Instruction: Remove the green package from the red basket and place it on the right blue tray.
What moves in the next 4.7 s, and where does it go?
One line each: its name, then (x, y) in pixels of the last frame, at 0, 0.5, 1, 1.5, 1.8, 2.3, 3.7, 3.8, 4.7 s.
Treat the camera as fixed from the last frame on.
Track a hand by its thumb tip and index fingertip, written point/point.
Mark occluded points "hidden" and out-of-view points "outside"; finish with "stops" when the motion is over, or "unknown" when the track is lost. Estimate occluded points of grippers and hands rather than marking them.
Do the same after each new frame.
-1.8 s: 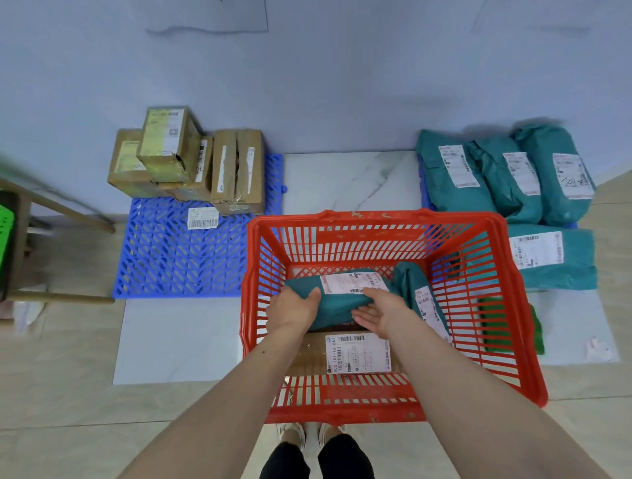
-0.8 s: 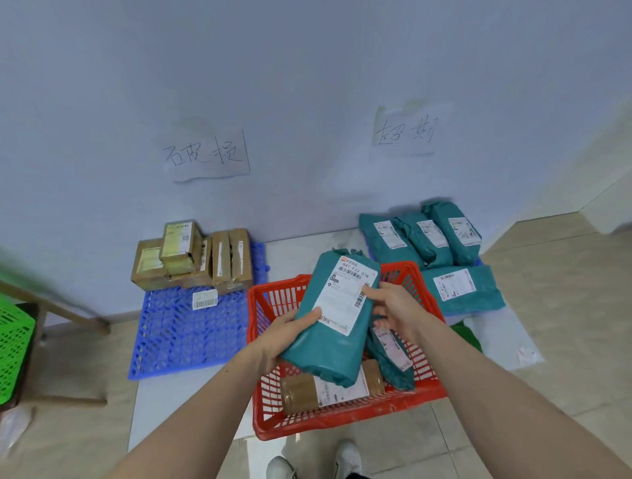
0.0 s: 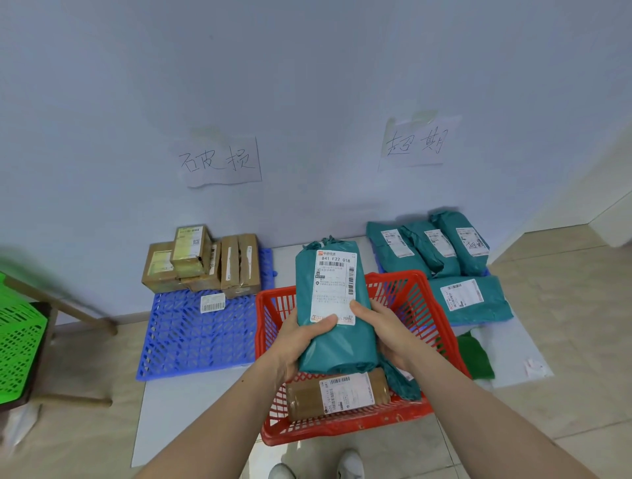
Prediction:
thick green mailer package: (335, 306) (345, 306) (432, 296) (492, 264) (466, 231) (419, 231) (405, 239) stops
flat green mailer package: (403, 381) (403, 381) (403, 381) (403, 381) (403, 381) (403, 381) (403, 381) (403, 381) (389, 362)
left hand: (340, 321)/(331, 304) (351, 322)/(341, 304) (437, 308)/(421, 293) (499, 273)/(477, 265) (469, 236)/(444, 236) (420, 235)/(402, 235) (401, 223)/(397, 228) (397, 225)/(397, 228) (379, 330)/(371, 340)
right hand: (346, 302)/(343, 297) (359, 305)/(353, 299) (445, 293)/(435, 292) (504, 257)/(494, 262) (475, 225)/(469, 233) (425, 229)/(424, 232) (418, 223)/(422, 223) (415, 223)/(416, 223) (393, 325)/(393, 333)

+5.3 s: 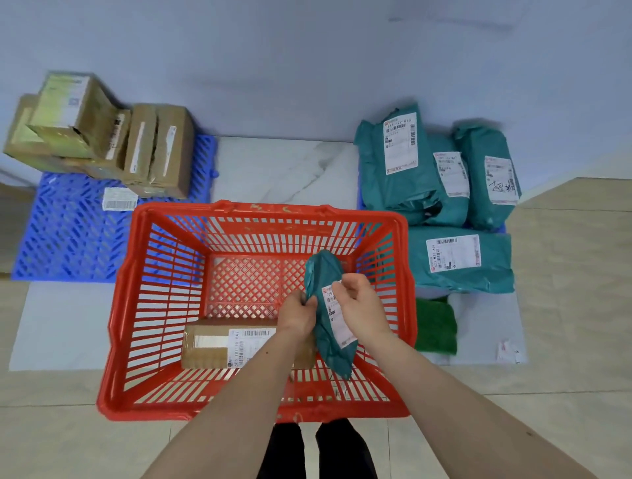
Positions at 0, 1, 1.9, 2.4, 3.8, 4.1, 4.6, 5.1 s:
flat green mailer package: (332, 313) (334, 281) (328, 260) (361, 262) (464, 171) (445, 175) (456, 167) (460, 166)
left hand: (312, 295)/(311, 307) (280, 269)/(297, 273) (327, 281)/(313, 249) (365, 275)/(353, 248) (469, 159)/(412, 137) (456, 164)/(408, 138) (456, 160)/(412, 136) (453, 197)/(438, 191)
right hand: (336, 282)/(340, 276) (344, 275)/(343, 274) (348, 266)/(360, 242) (389, 266)/(397, 249) (485, 159)/(488, 160) (464, 159)/(473, 163) (488, 153)/(500, 159) (491, 176)/(492, 172)

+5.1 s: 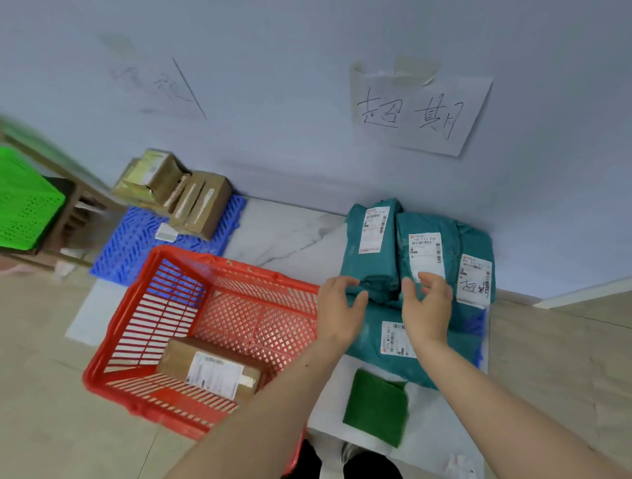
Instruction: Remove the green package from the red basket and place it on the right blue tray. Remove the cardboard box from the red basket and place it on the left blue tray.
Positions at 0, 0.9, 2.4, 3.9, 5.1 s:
long cardboard box: (211, 372) (204, 374) (177, 326) (139, 285) (84, 237)
left hand: (363, 291)/(357, 282) (191, 349)/(172, 337) (144, 303)/(140, 263) (126, 286)/(128, 264) (62, 237)/(40, 232)
right hand: (407, 279)/(416, 276) (228, 364)/(257, 358) (203, 344)/(220, 356) (122, 308)/(158, 303) (111, 239)/(130, 245)

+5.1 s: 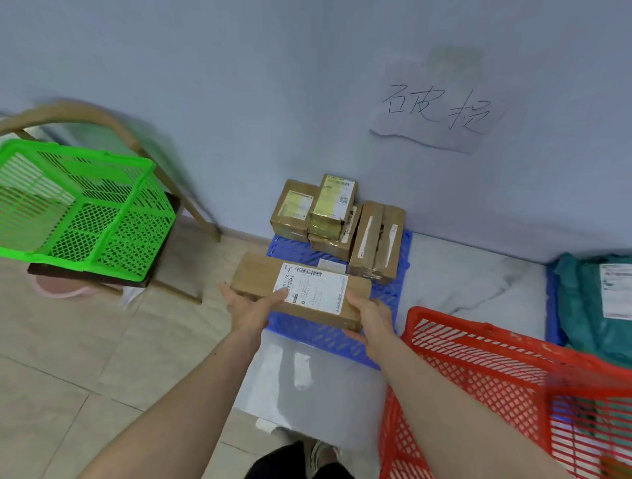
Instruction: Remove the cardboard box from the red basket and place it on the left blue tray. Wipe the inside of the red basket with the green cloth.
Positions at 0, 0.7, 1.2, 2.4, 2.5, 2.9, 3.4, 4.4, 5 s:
long cardboard box: (301, 289) (312, 273) stops
left hand: (287, 291)/(237, 278) (297, 279)/(269, 264) (300, 272)/(268, 261) (376, 290)/(364, 289) (387, 308)/(378, 307) (409, 376)/(401, 371) outside outside outside
right hand: (344, 295)/(353, 300) (341, 280)/(352, 283) (342, 279)/(362, 285) (421, 307)/(423, 303) (430, 328)/(431, 325) (461, 407)/(462, 402) outside outside outside

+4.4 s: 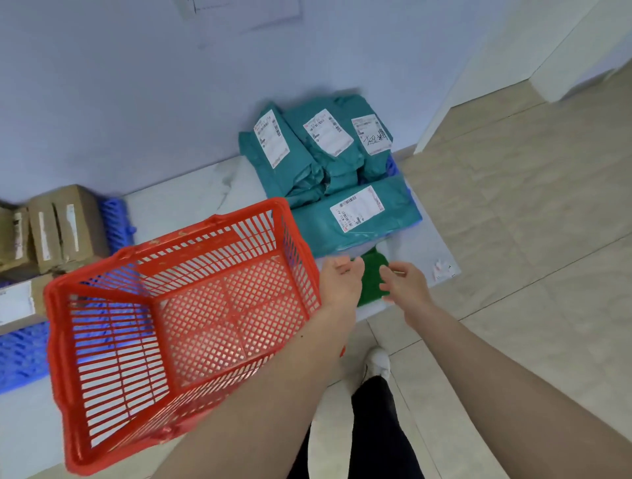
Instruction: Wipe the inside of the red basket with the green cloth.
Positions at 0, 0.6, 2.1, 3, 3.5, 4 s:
green cloth: (371, 277) (364, 277) (307, 245) (211, 219) (174, 243) (180, 264)
left hand: (362, 258)/(356, 264) (355, 284)/(339, 293) (270, 243)/(284, 230) (139, 273)/(107, 256) (131, 275)/(109, 257) (119, 277)/(108, 255)
right hand: (382, 268)/(387, 266) (372, 278)/(386, 270) (289, 246)/(282, 237) (188, 228)/(197, 219) (152, 231)/(147, 232) (158, 253)/(153, 253)

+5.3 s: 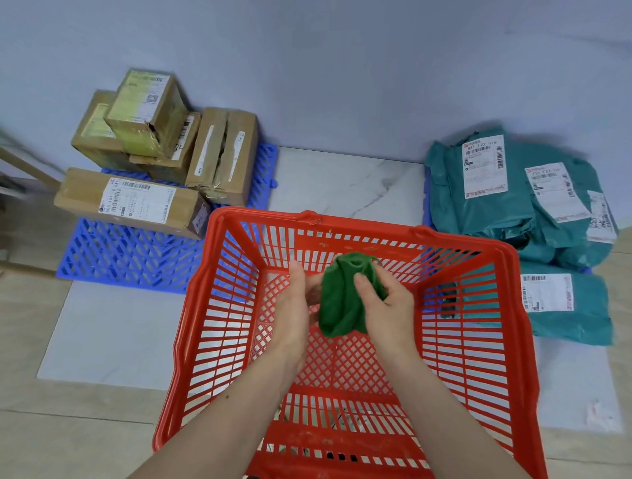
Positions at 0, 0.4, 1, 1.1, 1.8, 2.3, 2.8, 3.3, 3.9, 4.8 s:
green cloth: (348, 293) (338, 260) (335, 273) (345, 283) (351, 264) (398, 272) (365, 263) (305, 256) (312, 265) (378, 275)
left hand: (294, 261)/(339, 273) (284, 250)/(337, 255) (302, 229)/(296, 203) (306, 231)/(297, 204) (307, 287)/(310, 208) (309, 291)/(311, 207) (310, 291)/(312, 208) (296, 291)/(311, 206) (296, 295)/(314, 205) (333, 287)/(315, 196)
right hand: (357, 274)/(353, 257) (323, 265)/(340, 242) (339, 281)/(337, 252) (348, 283)/(354, 259) (353, 248)/(367, 253) (404, 260)/(420, 261) (380, 251)/(376, 247) (303, 246)/(309, 244) (312, 261)/(322, 261) (382, 278)/(380, 266)

